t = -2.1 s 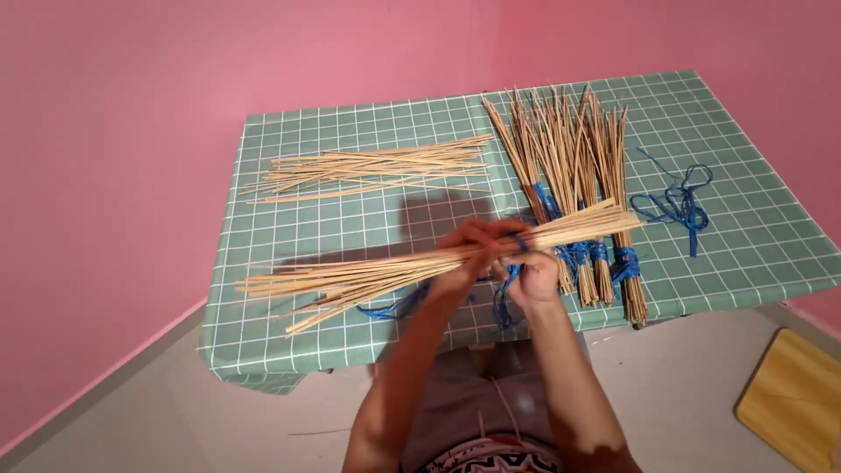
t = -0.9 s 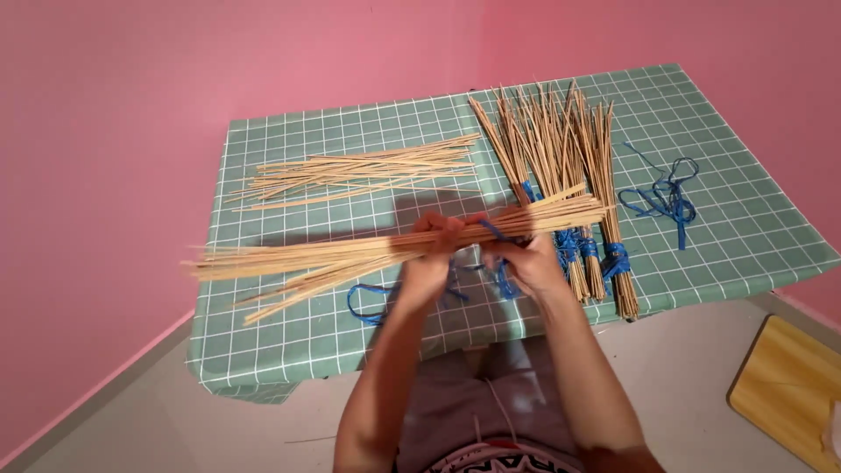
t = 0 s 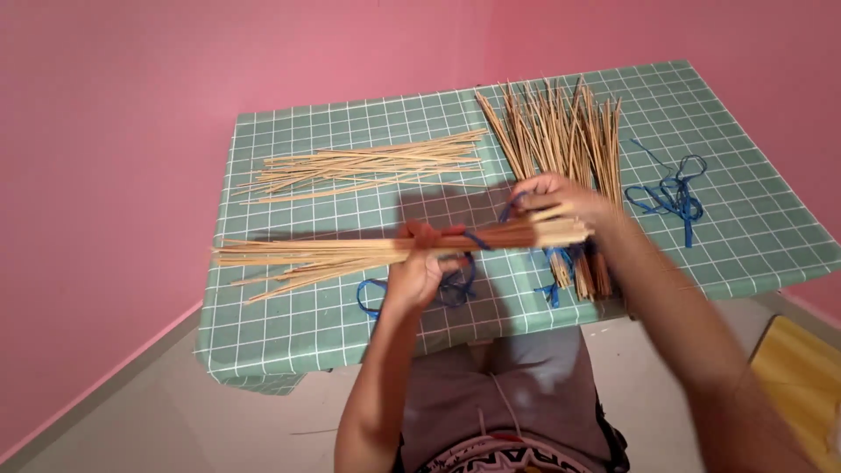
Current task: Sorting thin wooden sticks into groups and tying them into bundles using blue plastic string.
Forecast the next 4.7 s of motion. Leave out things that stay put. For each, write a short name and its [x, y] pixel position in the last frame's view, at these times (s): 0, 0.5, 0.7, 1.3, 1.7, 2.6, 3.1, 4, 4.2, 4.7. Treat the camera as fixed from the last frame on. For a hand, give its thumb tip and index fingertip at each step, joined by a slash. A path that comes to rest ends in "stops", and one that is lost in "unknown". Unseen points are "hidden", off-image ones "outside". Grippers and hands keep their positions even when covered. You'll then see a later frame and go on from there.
large bundle of pale wooden sticks: [401, 247] [381, 247] [402, 243] [399, 244] [445, 245] [407, 262] [409, 261] [387, 253] [392, 256] [361, 244]
blue plastic string: [476, 244] [462, 229] [468, 228] [499, 230] [490, 245] [477, 254] [478, 249] [487, 237] [487, 249] [466, 213]
left hand: [421, 226]/[421, 236] [419, 206]/[417, 223] [419, 215]/[418, 230] [471, 218]/[462, 233] [439, 223]/[439, 236] [438, 242]/[430, 248] [442, 235]/[438, 244] [442, 233]/[438, 240] [436, 236]/[429, 245] [438, 209]/[434, 218]
right hand: [515, 204]/[514, 211] [479, 252]/[466, 245] [522, 241]/[503, 238] [527, 215]/[532, 218] [503, 245]/[503, 250] [477, 240]/[469, 220] [487, 215]/[488, 200] [541, 217]/[539, 215] [546, 195]/[538, 188] [486, 249]/[488, 238]

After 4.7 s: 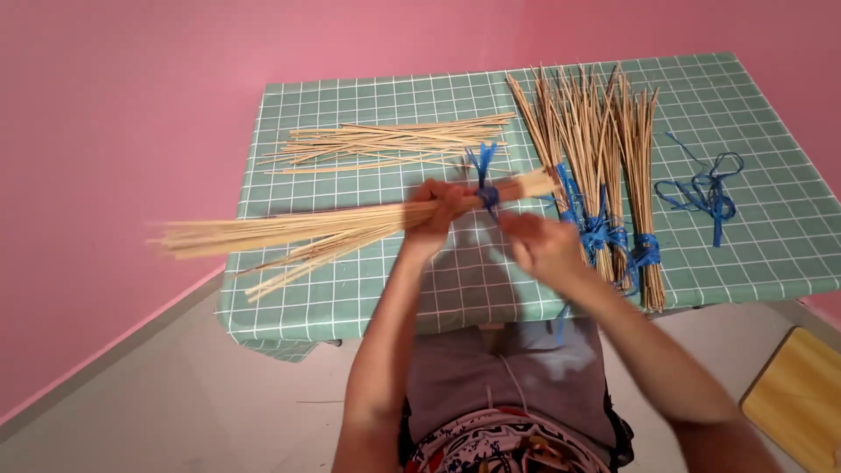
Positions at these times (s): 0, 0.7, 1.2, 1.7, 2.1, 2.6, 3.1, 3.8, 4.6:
large bundle of pale wooden sticks: [381, 221] [386, 226] [421, 220] [425, 238] [387, 241] [393, 229] [417, 227] [421, 236] [394, 234]
blue plastic string: [489, 196] [489, 209] [503, 201] [511, 263] [501, 220] [493, 205] [490, 222] [488, 249] [494, 222]
left hand: [460, 190]/[456, 199] [462, 202]/[454, 211] [452, 194]/[446, 203] [467, 239]/[455, 241] [474, 221]/[466, 224] [454, 197]/[450, 210] [439, 208]/[431, 211] [436, 224]/[424, 223] [460, 210]/[453, 221]
right hand: [507, 233]/[510, 222] [500, 230]/[502, 221] [521, 238]/[510, 228] [561, 219]/[556, 215] [523, 248]/[508, 237] [511, 249]/[507, 249] [506, 223]/[509, 223] [504, 243]/[495, 242] [505, 225]/[507, 222]

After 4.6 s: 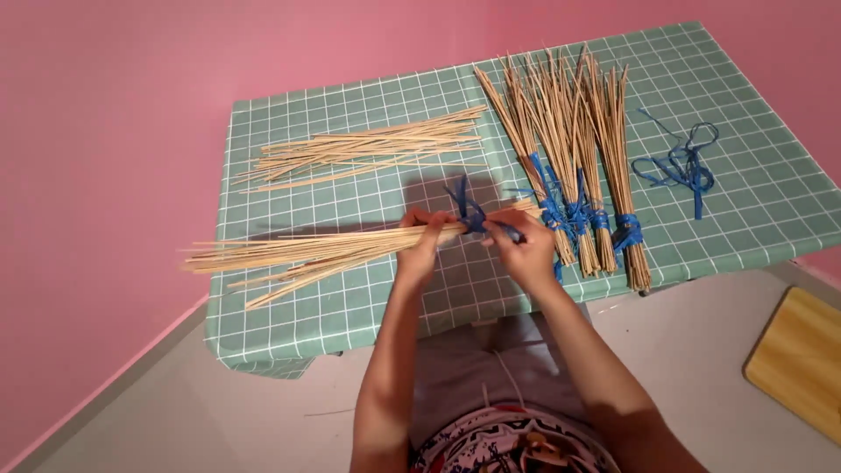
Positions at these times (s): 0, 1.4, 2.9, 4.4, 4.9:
blue plastic string: [473, 221] [464, 221] [469, 233] [463, 237] [462, 236]
left hand: [440, 212]/[434, 223] [453, 217]/[441, 209] [462, 227]/[453, 213] [459, 230]/[451, 230] [460, 229]/[453, 234]
right hand: [485, 223]/[486, 220] [484, 218]/[491, 200] [479, 229]/[483, 219] [478, 234]/[467, 225] [468, 236]/[466, 223]

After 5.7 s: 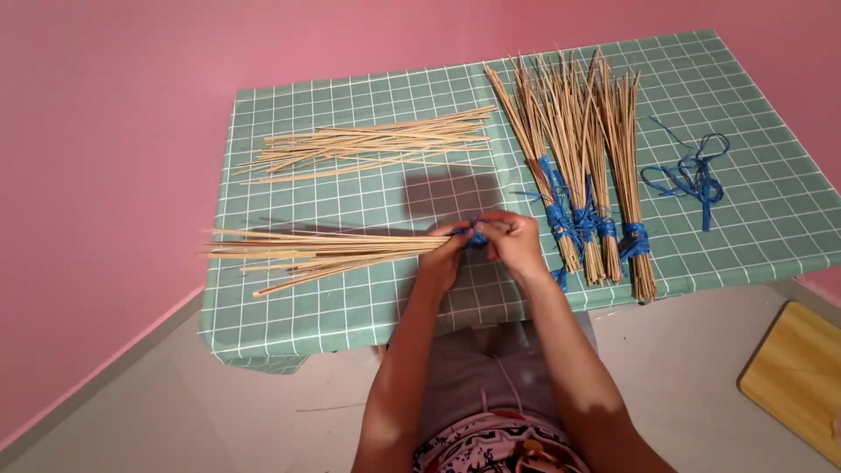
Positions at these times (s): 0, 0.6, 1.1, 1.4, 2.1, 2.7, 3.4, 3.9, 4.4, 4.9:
blue plastic string: [476, 238] [482, 239] [479, 240] [478, 241] [463, 235] [457, 233] [456, 231] [455, 233] stops
left hand: [473, 233]/[468, 223] [476, 239]/[474, 226] [479, 238]/[472, 227] [480, 243]/[469, 221] [464, 237]/[456, 227] [456, 232]/[449, 224] [444, 216]/[432, 208] [441, 214]/[421, 202] [441, 218]/[405, 204] [438, 215]/[416, 206]
right hand: [480, 225]/[482, 216] [484, 227]/[486, 217] [482, 229]/[480, 221] [484, 230]/[479, 224] [468, 233]/[460, 230] [464, 230]/[453, 228] [471, 233]/[465, 237] [468, 241]/[467, 241] [460, 248]/[465, 239] [458, 250]/[461, 249]

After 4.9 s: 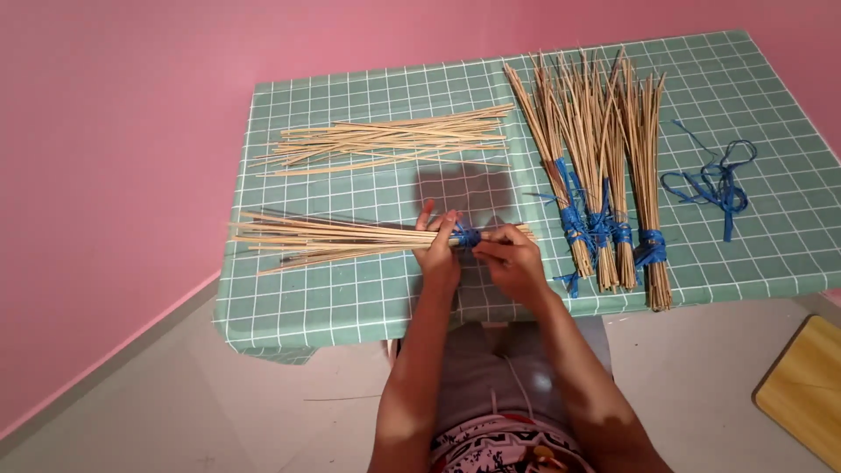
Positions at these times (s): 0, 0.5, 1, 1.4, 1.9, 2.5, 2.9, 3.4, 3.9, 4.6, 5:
large bundle of pale wooden sticks: [388, 238] [388, 233] [407, 192] [499, 170] [540, 164] [518, 162] [481, 143] stops
blue plastic string: [467, 236] [470, 241] [483, 254] [527, 229] [549, 201] stops
small bunch of thin wooden sticks: hidden hidden hidden hidden hidden hidden hidden [406, 162] [413, 174] [406, 220] [401, 226]
left hand: [453, 214]/[431, 204] [461, 220]/[449, 214] [451, 224]/[465, 207] [451, 224]/[459, 202] [459, 220]/[462, 204] [469, 208]/[500, 226] [418, 190]/[450, 201] [408, 193]/[437, 203] [401, 195]/[434, 199] [408, 191]/[441, 190] [399, 195]/[435, 193]
right hand: [473, 250]/[476, 250] [467, 262]/[476, 254] [468, 261]/[466, 222] [516, 228]/[523, 206] [541, 207]/[546, 185] [528, 216]/[539, 185] [505, 200]/[506, 181] [496, 175]/[499, 173] [510, 195]/[507, 179] [499, 209]/[500, 193] [488, 159]/[481, 142]

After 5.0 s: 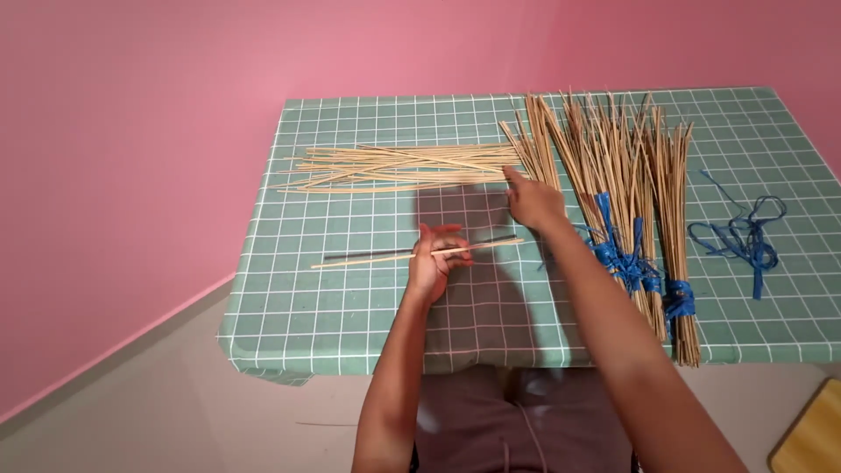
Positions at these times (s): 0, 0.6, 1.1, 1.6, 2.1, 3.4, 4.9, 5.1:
left hand: [418, 224]/[455, 224] [414, 225]/[452, 225] [412, 225]/[450, 225] [420, 225]/[455, 230] [453, 235]/[468, 244] [424, 227]/[457, 233] [426, 228]/[456, 233] [417, 222]/[452, 228]
right hand: [509, 192]/[504, 175] [511, 209]/[504, 200] [524, 203]/[519, 202] [503, 228]/[510, 210] [571, 245]/[531, 215] [542, 222]/[556, 199] [486, 248]/[483, 240] [518, 245]/[543, 242]

